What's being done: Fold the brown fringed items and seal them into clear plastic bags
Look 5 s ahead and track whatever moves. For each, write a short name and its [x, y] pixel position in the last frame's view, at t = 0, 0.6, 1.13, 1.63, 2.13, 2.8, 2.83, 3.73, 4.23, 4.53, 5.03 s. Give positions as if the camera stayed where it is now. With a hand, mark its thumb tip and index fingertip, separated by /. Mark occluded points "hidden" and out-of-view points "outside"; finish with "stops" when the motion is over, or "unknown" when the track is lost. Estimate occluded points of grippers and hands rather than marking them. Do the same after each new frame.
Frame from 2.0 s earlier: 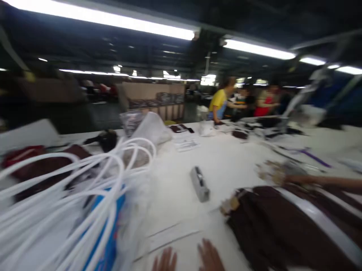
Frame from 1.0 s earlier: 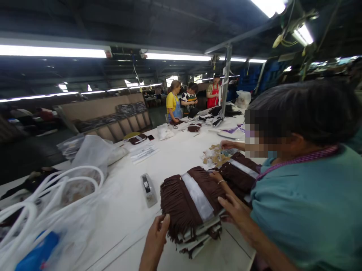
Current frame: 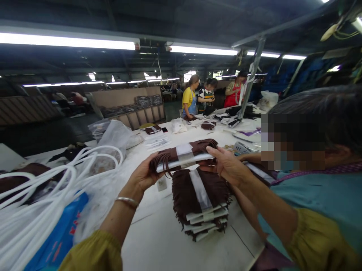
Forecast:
brown fringed item with white band and hang tag: [184, 156] [133, 234] outside outside outside outside outside outside [147, 270] stops
left hand: [159, 154]/[162, 153] [99, 246]/[109, 233] outside [109, 246]/[106, 243] unknown
right hand: [205, 149]/[206, 148] [153, 242]/[157, 224] [176, 270]/[181, 266] outside/[192, 266] [183, 270]/[189, 265] [155, 268]/[156, 267] [156, 267]/[157, 267] outside [149, 241]/[148, 243] [143, 249]/[140, 241] [140, 242]/[143, 233]

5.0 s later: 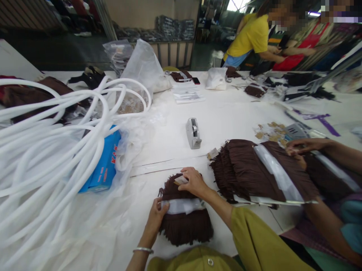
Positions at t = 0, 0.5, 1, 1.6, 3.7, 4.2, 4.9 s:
brown fringed item with white band and hang tag: [184, 209] [180, 203] [178, 201] [181, 201] hidden hidden [183, 195]
left hand: [169, 202]/[166, 200] [173, 179]/[175, 170] [180, 204]/[177, 187] [165, 189]/[161, 178] unknown
right hand: [180, 189]/[183, 183] [187, 183]/[190, 174] [186, 191]/[183, 178] [181, 184]/[180, 171] [173, 106]/[177, 102] [172, 104]/[174, 102] [183, 108]/[185, 109]

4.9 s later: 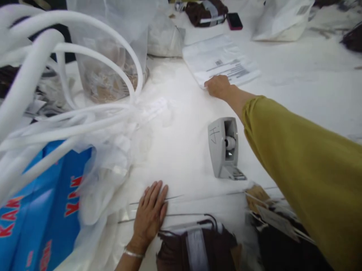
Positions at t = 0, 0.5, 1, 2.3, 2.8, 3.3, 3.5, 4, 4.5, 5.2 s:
brown fringed item with white band and hang tag: [197, 250] [197, 250] [197, 250] [197, 250] [197, 250] outside outside outside outside outside
left hand: [164, 200]/[166, 185] [166, 200]/[167, 184] [184, 225]/[182, 215] [182, 250]/[185, 226] [175, 239]/[181, 223] [172, 252]/[173, 241] [155, 265]/[154, 262] outside [159, 237]/[165, 221] outside
right hand: [206, 86]/[209, 87] [194, 120]/[197, 111] outside unknown

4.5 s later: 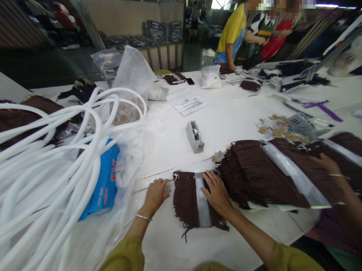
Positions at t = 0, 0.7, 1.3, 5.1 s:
brown fringed item with white band and hang tag: [200, 200] [200, 200] [200, 200] [191, 245]
left hand: [166, 193]/[169, 184] [171, 211]/[171, 206] [184, 232]/[183, 205] [181, 220]/[184, 214]
right hand: [203, 187]/[202, 174] [197, 188]/[195, 179] [186, 209]/[186, 204] unknown

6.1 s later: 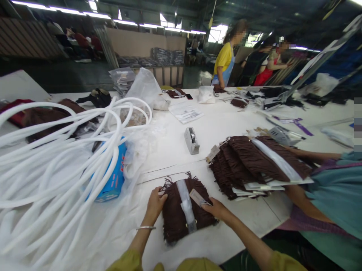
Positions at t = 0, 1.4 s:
left hand: [164, 193]/[162, 188] [172, 211]/[171, 212]
right hand: [206, 202]/[207, 200] [197, 194]/[202, 189]

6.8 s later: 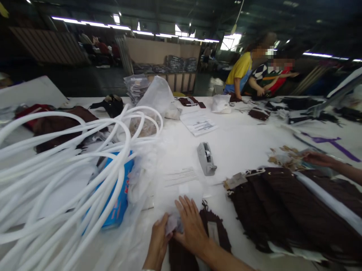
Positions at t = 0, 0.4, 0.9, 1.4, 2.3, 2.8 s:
clear plastic bag with barcode: [178, 194] [180, 191] [181, 189] [180, 167] [201, 185] [257, 251]
left hand: [167, 212]/[170, 214] [167, 204]/[166, 200] [170, 204]/[170, 210] [199, 222]/[199, 204] outside/[196, 258] [197, 252]/[197, 258]
right hand: [181, 231]/[176, 204] [201, 191]/[194, 189] [197, 226]/[189, 199] [195, 183]/[192, 190] [220, 176]/[218, 176] outside

